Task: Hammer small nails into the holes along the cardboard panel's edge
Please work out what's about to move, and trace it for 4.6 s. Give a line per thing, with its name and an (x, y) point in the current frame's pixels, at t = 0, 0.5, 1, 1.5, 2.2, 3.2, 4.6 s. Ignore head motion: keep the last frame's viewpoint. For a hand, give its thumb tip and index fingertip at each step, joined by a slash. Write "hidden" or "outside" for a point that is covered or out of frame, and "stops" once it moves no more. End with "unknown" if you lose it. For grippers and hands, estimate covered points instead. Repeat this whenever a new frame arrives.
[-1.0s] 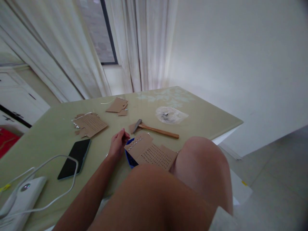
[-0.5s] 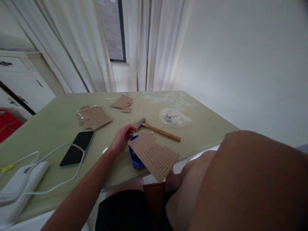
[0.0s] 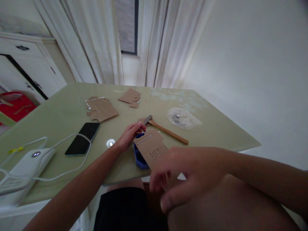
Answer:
perforated cardboard panel with nails: (156, 154) (161, 162) (160, 161) (162, 151) (162, 158) (160, 158) (168, 161)
left hand: (143, 123)/(145, 129) (137, 124)/(144, 130) (139, 157)/(151, 130) (142, 148)/(149, 127) (145, 136)/(145, 137) (140, 137)/(145, 137) (145, 140)/(135, 148)
right hand: (154, 179)/(156, 177) (156, 140)/(160, 133) (158, 151)/(160, 137) (162, 141)/(162, 139) (157, 132)/(155, 130) (148, 137)/(153, 130) (151, 134)/(158, 132)

